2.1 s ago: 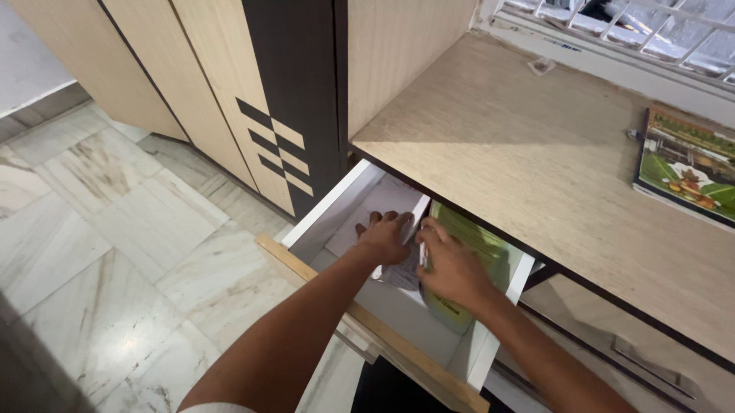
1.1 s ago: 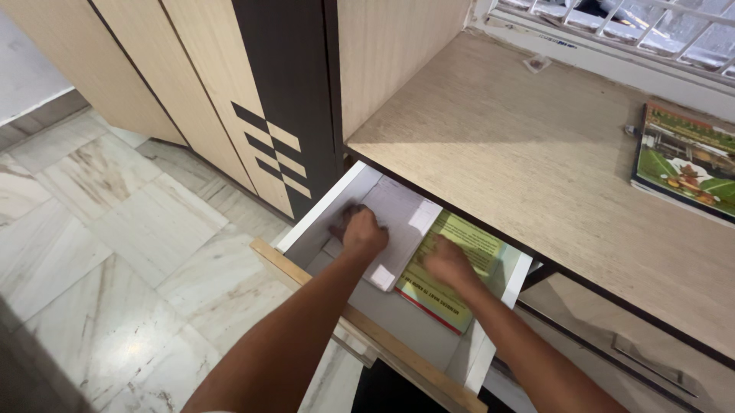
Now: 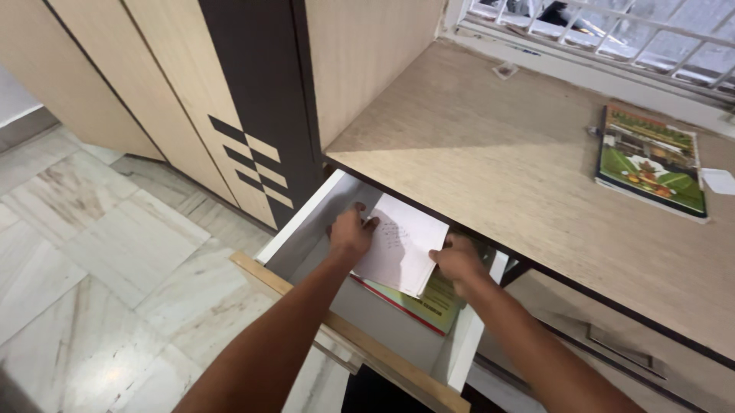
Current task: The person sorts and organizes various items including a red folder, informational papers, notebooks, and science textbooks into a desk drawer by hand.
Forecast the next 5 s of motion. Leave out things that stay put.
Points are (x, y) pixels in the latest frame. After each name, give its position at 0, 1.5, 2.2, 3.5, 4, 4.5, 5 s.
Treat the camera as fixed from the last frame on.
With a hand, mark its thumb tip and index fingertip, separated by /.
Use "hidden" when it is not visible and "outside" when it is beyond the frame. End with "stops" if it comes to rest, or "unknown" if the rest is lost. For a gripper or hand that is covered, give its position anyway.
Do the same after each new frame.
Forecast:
white handwritten papers: (402, 243) (427, 247) (404, 259) (406, 245) (415, 234) stops
yellow-green printed sheet: (434, 298) (434, 298) (406, 300) (398, 252) (399, 234) (403, 235) (416, 265)
red folder: (400, 307) (400, 307) (387, 312) (470, 237) (469, 240) (467, 245) (483, 260)
left hand: (377, 221)/(362, 207) (402, 241)/(378, 233) (379, 233)/(367, 213) (420, 206)/(425, 191) (401, 215)/(385, 191) (381, 221)/(359, 204) (395, 268)/(374, 206)
right hand: (429, 251)/(434, 243) (419, 302)/(403, 256) (412, 265)/(459, 232) (401, 301)/(418, 235) (418, 282)/(401, 242) (396, 280)/(400, 248) (416, 273)/(412, 239)

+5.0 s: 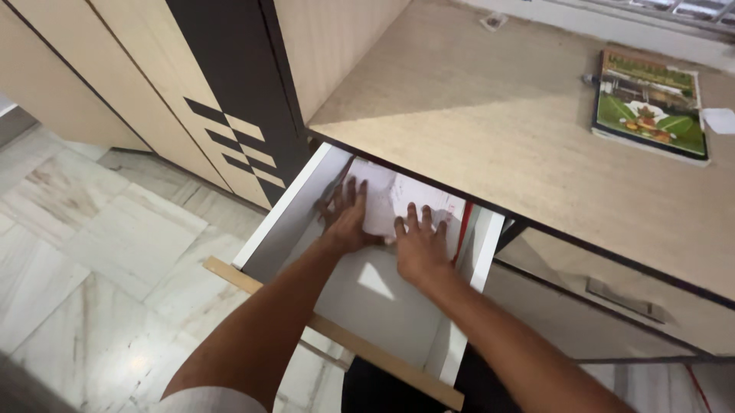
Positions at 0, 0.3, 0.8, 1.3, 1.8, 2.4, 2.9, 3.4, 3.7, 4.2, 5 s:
left hand: (386, 245)/(360, 183) (377, 264)/(372, 191) (384, 258)/(364, 188) (372, 259)/(348, 185) (368, 260)/(351, 186) (372, 259)/(365, 190) (382, 265)/(391, 205) (379, 262)/(391, 200) (384, 260)/(393, 203) (380, 245)/(384, 215) (374, 262)/(389, 193)
right hand: (406, 248)/(400, 214) (397, 261)/(403, 220) (406, 269)/(438, 217) (406, 266)/(432, 219) (414, 270)/(439, 224) (426, 255)/(413, 216) (423, 254)/(410, 220) (407, 269)/(414, 226) (409, 258)/(414, 225) (425, 245)/(421, 244) (401, 269)/(402, 224)

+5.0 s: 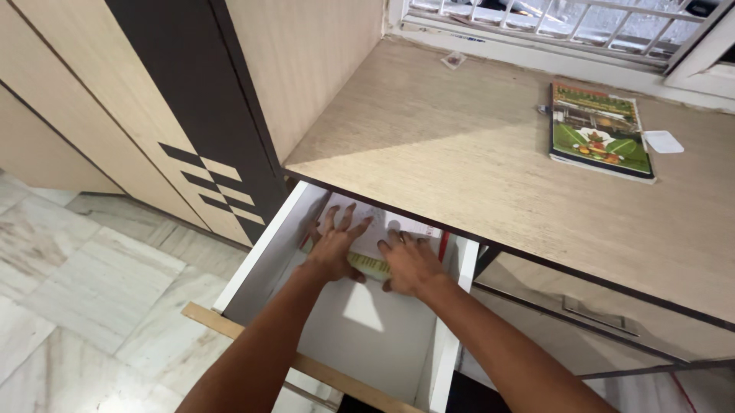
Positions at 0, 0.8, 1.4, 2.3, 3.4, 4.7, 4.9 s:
white handwritten papers: (377, 232) (378, 231) (372, 227) (398, 217) stops
yellow-green printed sheet: (370, 265) (381, 242) stops
red folder: (443, 245) (316, 224) stops
left hand: (360, 288)/(370, 219) (366, 249)/(358, 224) (340, 193)/(332, 192) (387, 253)/(380, 241) (587, 173)/(551, 133) (578, 158)/(556, 140) (574, 155)/(553, 142)
right hand: (386, 294)/(385, 248) (384, 261)/(398, 259) (407, 229)/(402, 221) (446, 252)/(422, 257) (647, 177)/(655, 152) (626, 176)/(633, 174) (618, 180)/(625, 177)

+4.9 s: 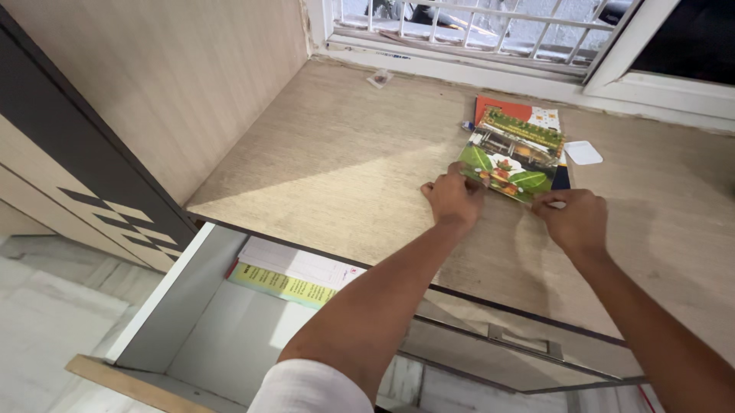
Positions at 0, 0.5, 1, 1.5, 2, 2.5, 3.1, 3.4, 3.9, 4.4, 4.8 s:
green illustrated booklet: (513, 155) (512, 158) (518, 168) (517, 177) (485, 178) (449, 172) (396, 212) (371, 221) (311, 273) (282, 308) (280, 315)
left hand: (487, 181)/(467, 167) (479, 173)/(449, 156) (471, 181)/(449, 167) (478, 180)/(451, 169) (452, 187)/(441, 179) (424, 203)/(422, 190) (317, 182)/(311, 169) (296, 192)/(293, 180) (230, 258)/(239, 243) (221, 278)/(219, 290) (225, 288)/(230, 288)
right hand: (534, 203)/(540, 198) (537, 205)/(565, 189) (547, 217)/(557, 198) (558, 225)/(561, 203) (541, 228)/(537, 209) (498, 201)/(505, 189) (443, 215)/(441, 192) (417, 217)/(411, 197) (359, 254)/(355, 227) (323, 288)/(324, 262) (325, 300)/(341, 279)

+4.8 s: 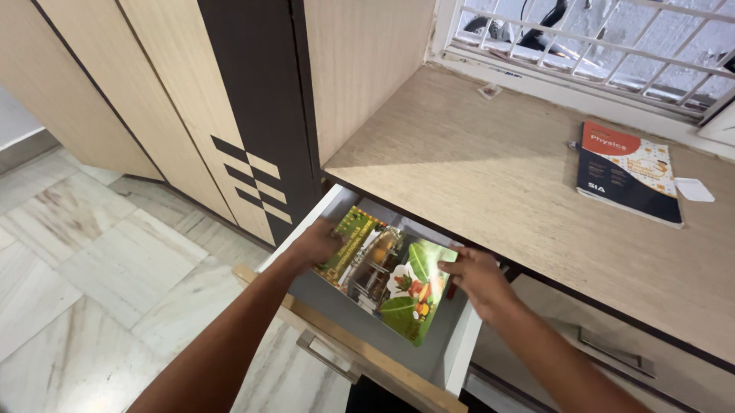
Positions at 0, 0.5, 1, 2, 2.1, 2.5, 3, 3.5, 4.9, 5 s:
green illustrated booklet: (385, 273) (393, 266) (408, 253) (405, 245) stops
left hand: (348, 238)/(348, 240) (359, 230)/(350, 228) (369, 232)/(360, 213) (401, 266)/(381, 210) (398, 279)/(387, 213) (387, 284)/(381, 214) (393, 280)/(381, 220) (398, 270)/(392, 226) (394, 267)/(387, 231) (395, 273)/(387, 229)
right hand: (439, 263)/(448, 251) (431, 265)/(433, 259) (442, 255)/(445, 251) (424, 235)/(439, 229) (419, 234)/(431, 229) (410, 264)/(430, 240) (410, 273)/(432, 231) (419, 270)/(412, 240) (420, 271)/(407, 260) (423, 268)/(402, 249)

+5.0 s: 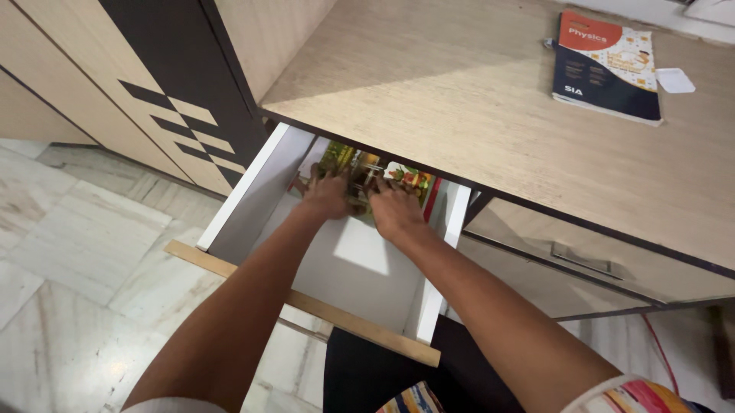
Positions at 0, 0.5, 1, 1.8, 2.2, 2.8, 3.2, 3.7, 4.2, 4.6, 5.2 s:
green illustrated booklet: (370, 180) (380, 168) stops
left hand: (363, 213)/(349, 166) (373, 209)/(373, 192) (374, 214)/(373, 222) (522, 137)/(525, 128) (536, 137)/(534, 116) (546, 123)/(526, 91) (547, 119)/(546, 93) (550, 118)/(546, 82) (551, 116)/(538, 76) (554, 116)/(538, 76) (569, 67)/(526, 64)
right hand: (391, 204)/(366, 185) (388, 220)/(384, 220) (374, 229)/(376, 226) (536, 147)/(541, 130) (589, 143)/(583, 135) (625, 128)/(653, 108) (622, 124)/(642, 117) (611, 122)/(625, 124) (618, 119)/(632, 128) (607, 120)/(625, 99) (627, 117)/(633, 118)

